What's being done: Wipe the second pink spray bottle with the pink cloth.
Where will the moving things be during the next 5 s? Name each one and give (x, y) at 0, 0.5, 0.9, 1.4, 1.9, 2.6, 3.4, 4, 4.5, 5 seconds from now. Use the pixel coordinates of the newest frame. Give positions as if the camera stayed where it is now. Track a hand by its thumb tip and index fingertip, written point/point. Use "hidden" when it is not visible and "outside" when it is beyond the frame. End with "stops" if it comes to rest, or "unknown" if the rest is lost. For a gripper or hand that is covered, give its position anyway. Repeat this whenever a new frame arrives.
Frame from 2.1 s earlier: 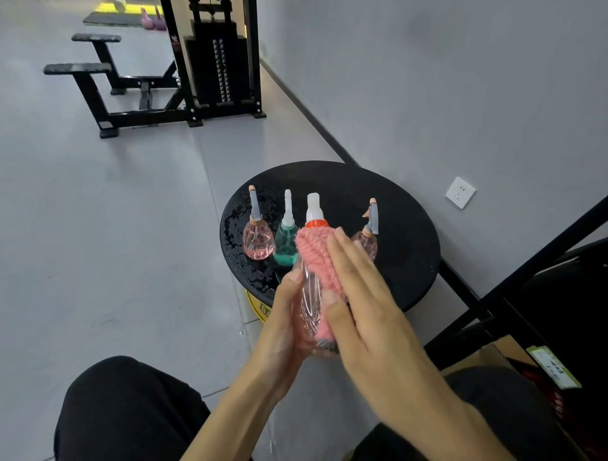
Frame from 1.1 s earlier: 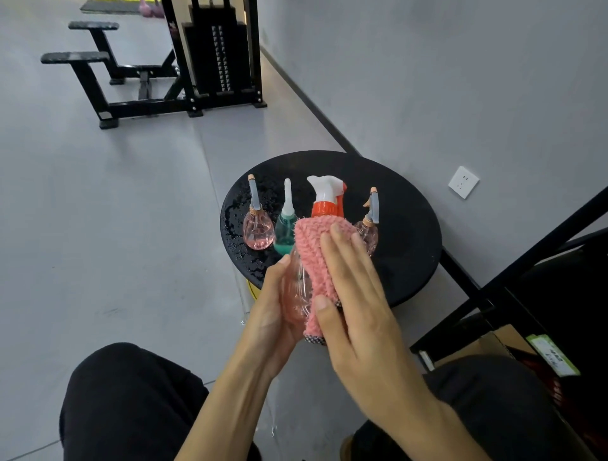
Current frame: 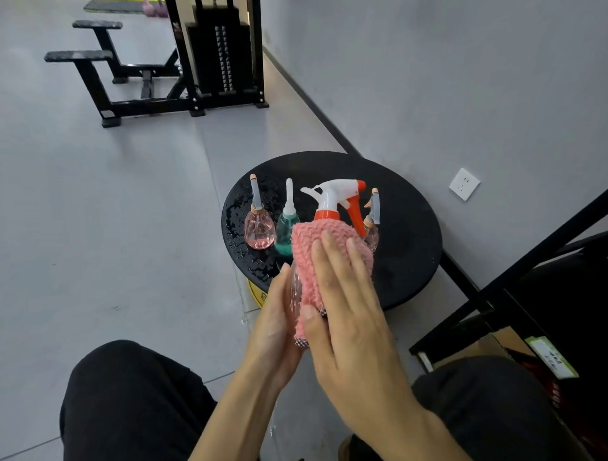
large pink spray bottle with white and orange trigger: (324, 266) (322, 272) (324, 271) (326, 260) (323, 252) (323, 250) (326, 265) (330, 265) stops
pink cloth: (328, 269) (328, 272) (328, 258) (331, 251) (325, 239) (327, 256) (329, 197) (335, 193) (335, 192) (341, 195)
left hand: (300, 266)/(334, 274) (293, 263)/(335, 264) (301, 265)/(334, 275) (301, 253)/(334, 250) (297, 247)/(332, 250) (295, 241)/(331, 244) (326, 296)/(350, 276) (335, 300)/(357, 280) (335, 290)/(357, 270) (334, 292)/(362, 275)
right hand: (309, 299)/(317, 235) (301, 310)/(315, 242) (305, 280)/(318, 221) (312, 274)/(321, 214) (312, 262)/(323, 207) (322, 289)/(323, 240) (308, 224)/(309, 181) (338, 208)/(338, 165) (333, 203)/(334, 161) (337, 201)/(330, 162)

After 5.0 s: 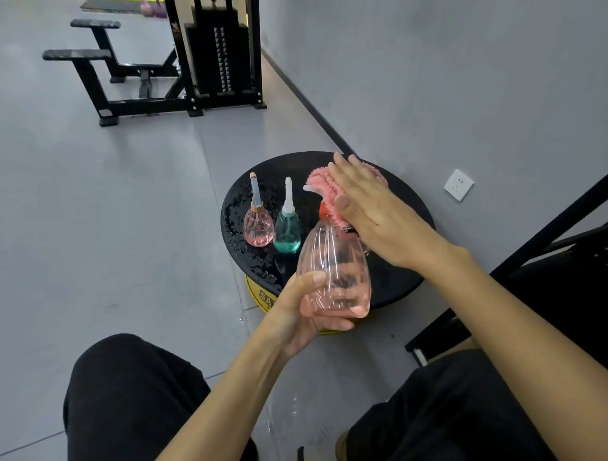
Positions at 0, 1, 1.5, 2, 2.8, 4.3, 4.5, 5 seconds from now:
left hand: (334, 280)/(360, 267) (334, 278)/(360, 263) (329, 276)/(355, 254) (334, 282)/(358, 258) (345, 288)/(355, 261) (347, 290)/(355, 267) (338, 286)/(355, 265) (336, 285)/(355, 264)
right hand: (337, 195)/(331, 159) (331, 210)/(323, 171) (332, 214)/(329, 169) (334, 216)/(333, 169) (329, 193)/(321, 165) (321, 209)/(309, 176) (339, 195)/(335, 161) (339, 200)/(332, 166)

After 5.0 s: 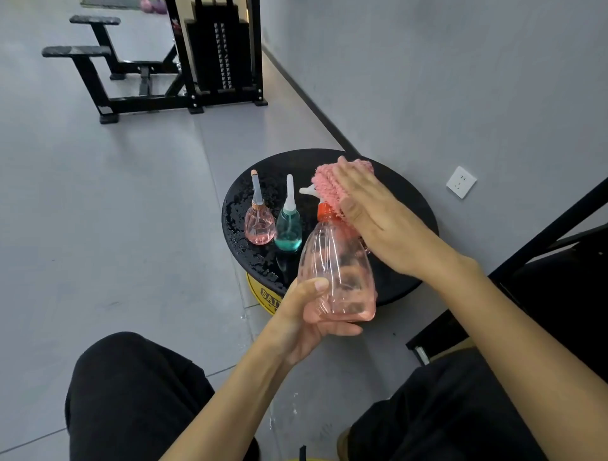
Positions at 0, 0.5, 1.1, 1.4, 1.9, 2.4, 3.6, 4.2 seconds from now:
large pink spray bottle with white and orange trigger: (334, 255) (334, 258) (323, 252) (329, 256) (333, 258) (339, 260) (320, 247) (318, 247)
pink cloth: (339, 186) (339, 186) (318, 187) (337, 188) (344, 189) (341, 184) (328, 240) (326, 230)
left hand: (338, 284)/(357, 263) (338, 288)/(354, 265) (326, 285)/(344, 261) (333, 289)/(351, 262) (337, 293)/(353, 263) (352, 296)/(353, 262) (328, 284)/(340, 267) (328, 281)/(334, 248)
right hand: (341, 198)/(334, 163) (341, 198)/(334, 163) (322, 217)/(302, 185) (340, 192)/(339, 151) (348, 180)/(349, 144) (326, 193)/(325, 159) (316, 262)/(309, 216) (327, 245)/(320, 202)

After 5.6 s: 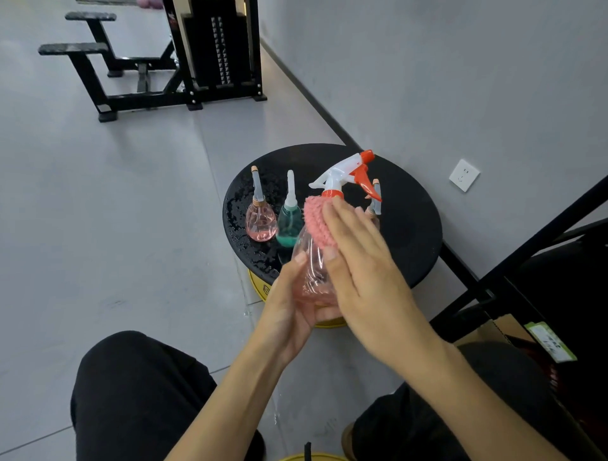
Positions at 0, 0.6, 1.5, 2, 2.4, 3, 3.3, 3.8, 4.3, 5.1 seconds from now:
large pink spray bottle with white and orange trigger: (326, 240) (319, 237) (332, 246) (336, 253) (326, 246) (330, 245) (327, 244) (329, 246) (334, 247) (330, 236)
pink cloth: (333, 225) (324, 238) (329, 217) (334, 220) (328, 236) (332, 225) (330, 234) (332, 229) (344, 238) (339, 231)
left hand: (315, 255)/(338, 243) (320, 265)/(337, 243) (334, 276)/(356, 265) (334, 281)/(360, 274) (323, 274)/(347, 263) (326, 271)/(351, 262) (309, 257)/(346, 265) (325, 273)/(352, 266) (313, 264)/(343, 263) (308, 249)/(334, 244)
right hand: (326, 242)/(322, 197) (320, 267)/(317, 213) (337, 229)/(330, 188) (344, 229)/(335, 192) (334, 256)/(325, 209) (337, 243)/(331, 198) (333, 257)/(327, 209) (333, 249)/(327, 203) (309, 265)/(323, 208) (318, 249)/(318, 202)

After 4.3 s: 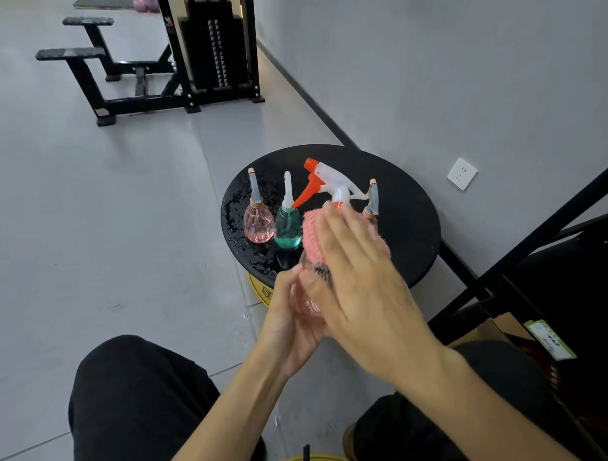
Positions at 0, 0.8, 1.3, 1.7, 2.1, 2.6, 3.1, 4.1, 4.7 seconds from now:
large pink spray bottle with white and orange trigger: (330, 248) (326, 237) (330, 258) (327, 274) (325, 276) (334, 283) (343, 293) (347, 293) (350, 297)
pink cloth: (339, 239) (334, 232) (335, 256) (334, 275) (324, 265) (328, 192) (332, 224) (325, 217) (319, 217)
left hand: (309, 265)/(339, 264) (304, 250)/(330, 245) (307, 269)/(335, 264) (310, 284)/(334, 278) (304, 287)/(338, 299) (315, 292)/(348, 283) (351, 330)/(359, 293) (355, 335)/(361, 294) (358, 337)/(361, 293)
right hand: (304, 267)/(318, 209) (313, 251)/(313, 203) (320, 287)/(309, 235) (314, 306)/(306, 252) (329, 285)/(316, 248) (332, 192)/(328, 165) (320, 239)/(321, 201) (324, 230)/(318, 193) (314, 231)/(315, 190)

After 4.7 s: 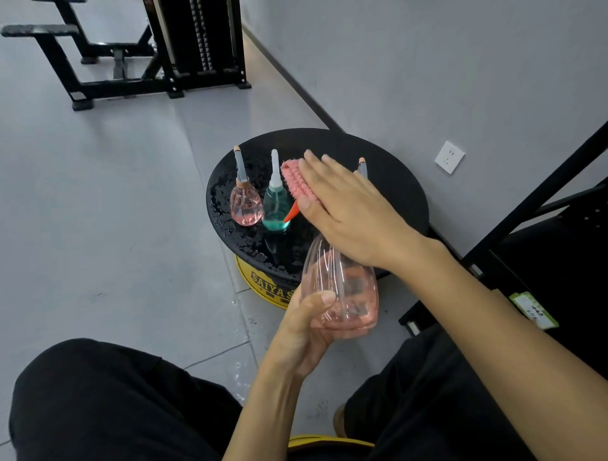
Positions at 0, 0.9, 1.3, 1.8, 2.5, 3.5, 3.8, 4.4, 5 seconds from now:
large pink spray bottle with white and orange trigger: (339, 263) (338, 261) (342, 265) (343, 266) (341, 265) (347, 268) (349, 270) (354, 272) (345, 272)
pink cloth: (306, 183) (331, 184) (319, 193) (321, 193) (324, 199) (327, 197) (317, 195) (312, 193) (321, 204)
left hand: (347, 299)/(350, 263) (345, 295)/(349, 260) (358, 308)/(352, 274) (349, 304)/(353, 268) (350, 301)/(357, 267) (361, 306)/(359, 263) (351, 305)/(358, 263) (356, 308)/(362, 271) (354, 305)/(357, 261)
right hand: (300, 196)/(302, 156) (329, 194)/(341, 158) (289, 209)/(292, 168) (296, 216)/(302, 174) (309, 220)/(299, 191) (300, 219)/(282, 194) (317, 215)/(317, 174) (306, 207)/(308, 168) (313, 240)/(312, 190)

